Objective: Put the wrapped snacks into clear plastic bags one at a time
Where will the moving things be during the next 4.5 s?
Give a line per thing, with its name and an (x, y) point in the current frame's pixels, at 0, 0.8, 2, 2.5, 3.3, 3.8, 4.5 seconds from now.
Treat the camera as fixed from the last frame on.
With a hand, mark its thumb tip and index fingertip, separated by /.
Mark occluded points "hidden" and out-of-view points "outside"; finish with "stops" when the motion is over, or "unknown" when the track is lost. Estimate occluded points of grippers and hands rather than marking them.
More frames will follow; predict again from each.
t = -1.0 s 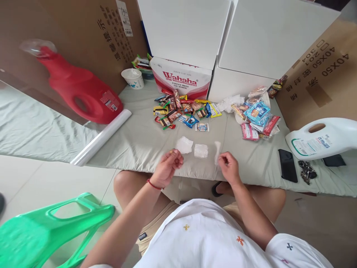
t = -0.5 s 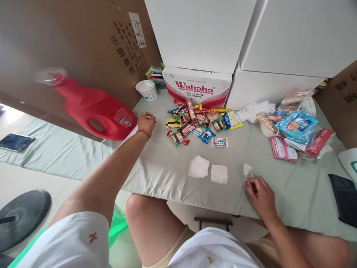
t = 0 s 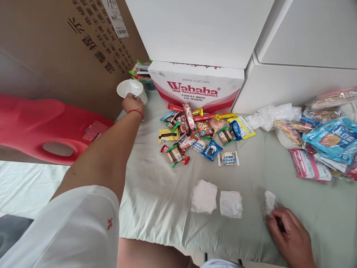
white paper cup: (133, 92) (242, 259) (303, 85) (296, 161) outside hidden hidden
folded clear plastic bag: (204, 197) (204, 197) (204, 197) (204, 197) (204, 197) (204, 197) (214, 179)
square folded clear plastic bag: (231, 204) (231, 204) (231, 204) (231, 204) (231, 204) (231, 204) (232, 164)
crinkled clear plastic bag: (269, 203) (245, 168) stops
left hand: (140, 96)/(137, 95) (213, 246)/(214, 244) (187, 214)/(190, 209) (187, 214)/(190, 210) (187, 213)/(189, 208) (187, 212)/(189, 207) (201, 199)/(206, 188)
right hand: (270, 215)/(270, 218) (262, 222)/(263, 208) (288, 102)/(300, 106) (302, 174)/(297, 170) outside outside/(347, 187) (242, 200)/(234, 189)

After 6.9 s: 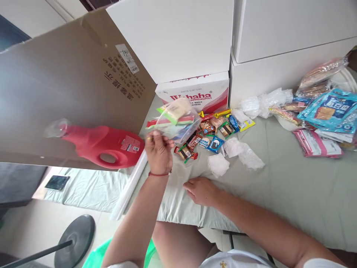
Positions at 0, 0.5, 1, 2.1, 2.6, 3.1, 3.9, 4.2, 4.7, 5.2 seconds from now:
clear plastic tub: (174, 127) (171, 101) (192, 184) outside stops
bunch of green and mixed snack packets: (173, 117) (194, 121) stops
folded clear plastic bag: (218, 165) (218, 165) (218, 165) (218, 165) (218, 165) (218, 159) (217, 166) (217, 166) (217, 166) (218, 153)
square folded clear plastic bag: (233, 147) (233, 147) (233, 147) (233, 147) (233, 147) (231, 146) (279, 158) (279, 158) (243, 148) (256, 119)
crinkled clear plastic bag: (250, 157) (250, 157) (250, 157) (250, 157) (250, 157) (249, 152) (257, 202) (241, 203) (226, 195) (227, 196)
left hand: (157, 130)/(161, 132) (178, 126)/(173, 126) (195, 179)/(201, 183) (207, 192)/(209, 191) (204, 185)/(206, 181) (239, 163)/(245, 157) (257, 211)/(250, 211) (234, 212)/(232, 209) (218, 202)/(220, 204) (220, 203)/(222, 205)
right hand: (188, 191)/(187, 191) (188, 188)/(183, 190) (227, 209)/(216, 202) outside (320, 218)/(307, 210) (300, 205)/(287, 195) (262, 221)/(251, 214) (279, 192)/(269, 187) (244, 147)/(238, 144) (224, 157)/(218, 153)

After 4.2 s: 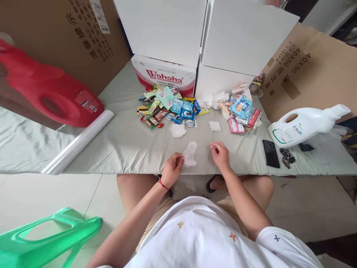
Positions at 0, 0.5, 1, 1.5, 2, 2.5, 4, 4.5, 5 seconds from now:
folded clear plastic bag: (178, 130) (178, 130) (180, 122) (214, 93) hidden hidden hidden hidden hidden
square folded clear plastic bag: (215, 126) (196, 120) (207, 105) (216, 92) (214, 90) (220, 85) stops
crinkled clear plastic bag: (190, 153) (180, 152) (181, 153) (181, 153) (182, 154) (182, 154) (196, 152) (198, 157) (193, 163)
left hand: (184, 158)/(183, 159) (174, 157)/(175, 160) (175, 158)/(177, 160) (175, 158)/(177, 160) (175, 158)/(177, 160) (175, 157)/(177, 160) (188, 160)/(190, 161) (192, 165)/(193, 165) (181, 161)/(179, 162)
right hand: (212, 146)/(208, 146) (198, 121)/(195, 121) (183, 127)/(180, 125) (213, 98)/(212, 94) (201, 97)/(199, 95) (219, 94)/(220, 95) (197, 158)/(194, 157) (194, 163)/(196, 164) (204, 165)/(205, 164)

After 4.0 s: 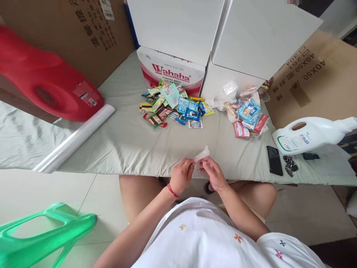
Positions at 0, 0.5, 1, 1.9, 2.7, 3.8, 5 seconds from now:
crinkled clear plastic bag: (201, 156) (203, 161) (198, 167) (199, 168) (195, 172) (205, 155) (192, 156)
left hand: (192, 163)/(194, 164) (197, 169)/(197, 169) (186, 165)/(183, 165) (197, 168)/(193, 164) (186, 159)/(187, 165) (176, 154)/(174, 153) (186, 157)/(184, 162)
right hand: (203, 163)/(199, 161) (200, 168)/(201, 168) (210, 170)/(210, 169) (206, 167)/(205, 169) (210, 164)/(211, 165) (217, 160)/(218, 161) (206, 175)/(206, 172)

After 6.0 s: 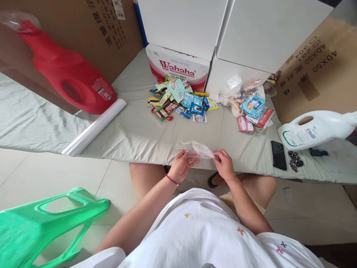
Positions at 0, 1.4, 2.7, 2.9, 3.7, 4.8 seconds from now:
crinkled clear plastic bag: (199, 150) (202, 159) (198, 162) (195, 164) (197, 138) (202, 141)
left hand: (192, 150)/(189, 154) (206, 167)/(202, 159) (186, 163)/(192, 167) (184, 169)/(191, 175) (159, 141)/(159, 144) (190, 142)/(185, 144)
right hand: (213, 156)/(211, 157) (210, 153)/(209, 154) (202, 153)/(201, 152) (195, 156)/(197, 159) (216, 136)/(220, 141) (224, 134)/(225, 140)

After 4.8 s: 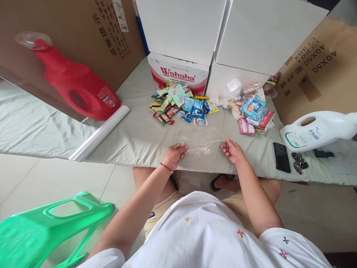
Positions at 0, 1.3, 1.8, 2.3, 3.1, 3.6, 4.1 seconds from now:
crinkled clear plastic bag: (202, 144) (202, 146) (202, 147) (201, 147) (191, 147) stops
light blue snack packet: (189, 104) (189, 104) (189, 104) (189, 104) (189, 104) (196, 104) (205, 103)
left hand: (191, 146)/(186, 147) (199, 150)/(198, 143) (196, 151)/(191, 139) (190, 149)/(189, 138) (191, 150)/(187, 139) (191, 150)/(188, 138) (191, 150)/(183, 136)
right hand: (225, 136)/(226, 142) (224, 152)/(227, 155) (215, 147)/(212, 142) (216, 131)/(214, 127) (186, 113)/(185, 112) unknown

